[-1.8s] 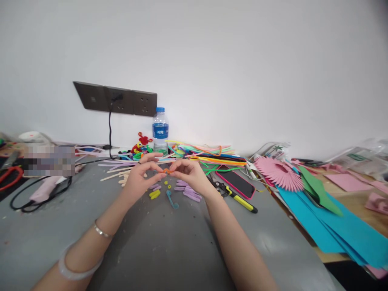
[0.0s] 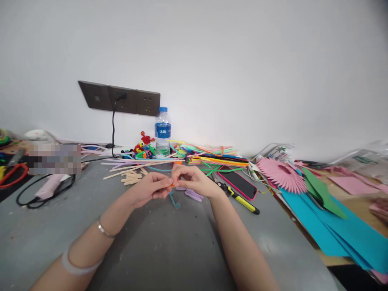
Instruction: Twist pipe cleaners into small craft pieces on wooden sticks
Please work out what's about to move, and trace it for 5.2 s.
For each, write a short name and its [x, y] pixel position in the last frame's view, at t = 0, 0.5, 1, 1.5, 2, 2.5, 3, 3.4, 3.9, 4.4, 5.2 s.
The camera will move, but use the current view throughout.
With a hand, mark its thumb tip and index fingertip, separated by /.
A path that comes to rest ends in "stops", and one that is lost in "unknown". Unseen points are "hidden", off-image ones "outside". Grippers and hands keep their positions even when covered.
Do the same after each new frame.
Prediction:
short orange pipe cleaner piece: [173, 184] [171, 176] [175, 170] [175, 174] [172, 171] [170, 172] [169, 173] [169, 172] [168, 170] [169, 168] [169, 171]
left hand: [175, 179]/[167, 192] [173, 173]/[170, 184] [168, 171]/[169, 169] [170, 176]/[170, 177] [164, 170]/[166, 172] [165, 171]/[166, 172] [165, 171]/[166, 173] [164, 170]/[166, 173] [163, 168]/[166, 170] [169, 173]/[170, 166] [167, 168]/[168, 167]
right hand: [172, 185]/[173, 186] [171, 177]/[173, 174] [179, 171]/[179, 172] [175, 180]/[174, 170] [169, 175]/[172, 172] [171, 169]/[171, 173] [170, 171]/[172, 175] [169, 171]/[171, 175] [171, 168]/[170, 173] [169, 168]/[169, 176] [171, 171]/[171, 173]

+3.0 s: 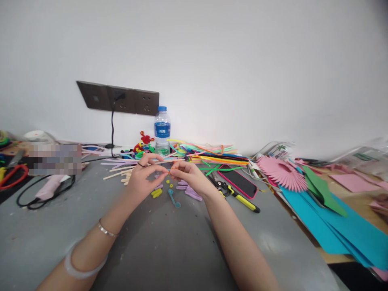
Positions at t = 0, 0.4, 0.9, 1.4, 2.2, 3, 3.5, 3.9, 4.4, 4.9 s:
left hand: [165, 171]/[166, 173] [164, 170]/[166, 173] [163, 168]/[165, 170] [169, 173]/[170, 166] [166, 168]/[168, 167] [169, 170]/[166, 176] [166, 165]/[167, 169] [167, 168]/[167, 167] [162, 164]/[161, 167] [158, 164]/[157, 168]
right hand: [169, 170]/[172, 175] [169, 171]/[171, 175] [170, 168]/[170, 172] [169, 167]/[169, 176] [171, 171]/[170, 172] [171, 170]/[171, 174] [172, 167]/[171, 171] [172, 168]/[172, 171] [178, 172]/[176, 174] [181, 175]/[178, 174]

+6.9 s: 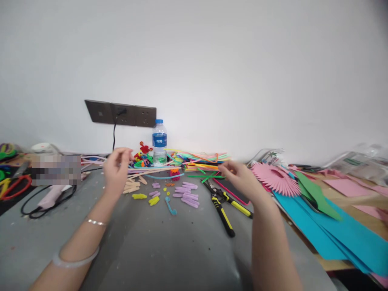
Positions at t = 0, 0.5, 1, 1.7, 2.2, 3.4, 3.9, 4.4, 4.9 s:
black and yellow pliers: [223, 202] [223, 204] [237, 216] [182, 186] [178, 185] [219, 199] [219, 197] [215, 197] [215, 197]
long yellow pipe cleaner: hidden hidden [175, 154] [169, 156] [169, 157] [166, 153] stops
short yellow pipe cleaner piece: hidden hidden hidden hidden hidden [157, 169] [164, 175] [162, 177] [166, 187]
left hand: [126, 152]/[131, 153] [163, 152]/[165, 150] [162, 151]/[166, 150] [162, 163]/[158, 165] [164, 166]/[158, 169] [161, 169]/[156, 175] [164, 176]/[160, 183] [163, 178]/[160, 182] [168, 190]/[161, 196]
right hand: [218, 167]/[220, 174] [221, 213]/[231, 204] [242, 214]/[228, 225] [176, 187]/[177, 194] [171, 188]/[176, 189] [214, 203]/[218, 201] [201, 182]/[203, 174] [163, 177]/[166, 176] [167, 182]/[168, 183]

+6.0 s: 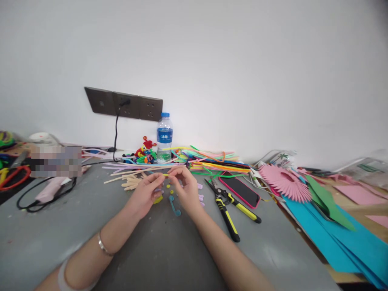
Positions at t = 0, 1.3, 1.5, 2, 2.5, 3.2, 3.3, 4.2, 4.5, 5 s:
short yellow pipe cleaner piece: [166, 175] [172, 194] [171, 194] [167, 176] [172, 178] [171, 191] [169, 188] [172, 185] [172, 188] [167, 177]
left hand: [168, 176]/[165, 181] [174, 198]/[168, 201] [175, 200]/[168, 202] [168, 178]/[163, 183] [167, 178]/[168, 182] [174, 194]/[167, 198] [172, 191]/[165, 196] [172, 184]/[166, 192] [176, 189]/[169, 195] [168, 178]/[165, 183]
right hand: [171, 174]/[171, 177] [173, 189]/[175, 192] [172, 189]/[173, 191] [171, 175]/[171, 179] [175, 175]/[176, 177] [171, 187]/[172, 189] [169, 184]/[171, 186] [175, 180]/[175, 183] [172, 184]/[173, 186] [169, 177]/[169, 180]

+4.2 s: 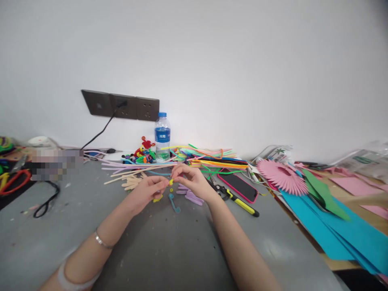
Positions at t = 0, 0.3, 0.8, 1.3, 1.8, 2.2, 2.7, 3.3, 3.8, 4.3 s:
short yellow pipe cleaner piece: [171, 183] [171, 185] [166, 175] [171, 184] [167, 179] [164, 173] [163, 174] [167, 178] stops
left hand: [171, 182]/[166, 190] [174, 186]/[168, 192] [166, 176]/[164, 181] [172, 184]/[168, 191] [170, 180]/[164, 187] [164, 174]/[161, 178] [164, 174]/[162, 180] [167, 177]/[167, 182] [167, 179]/[166, 185] [169, 179]/[167, 184]
right hand: [173, 178]/[174, 181] [171, 181]/[172, 184] [167, 175]/[167, 178] [172, 180]/[172, 183] [168, 178]/[168, 180] [165, 178]/[162, 177] [163, 178]/[162, 177] [167, 177]/[169, 179] [166, 180]/[166, 179] [167, 181]/[170, 183]

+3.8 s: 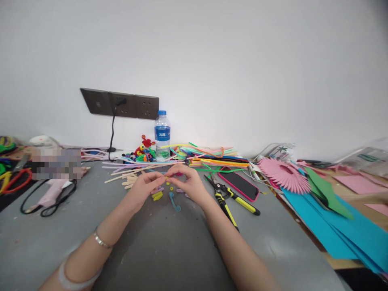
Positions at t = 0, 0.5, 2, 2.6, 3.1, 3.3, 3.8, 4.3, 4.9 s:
short yellow pipe cleaner piece: [166, 178] [166, 178] [167, 177] [175, 184] [175, 183] [174, 183] [172, 183] [171, 183] [172, 188]
left hand: [167, 178]/[166, 184] [169, 178]/[167, 183] [169, 176]/[168, 182] [158, 170]/[161, 173] [155, 168]/[158, 170] stops
right hand: [166, 178]/[166, 178] [167, 180]/[170, 181] [167, 178]/[168, 179] [177, 184]/[176, 183] [177, 178]/[176, 178] [176, 180]/[176, 180] [173, 184]/[173, 183] [172, 184]/[171, 184] [177, 176]/[176, 178]

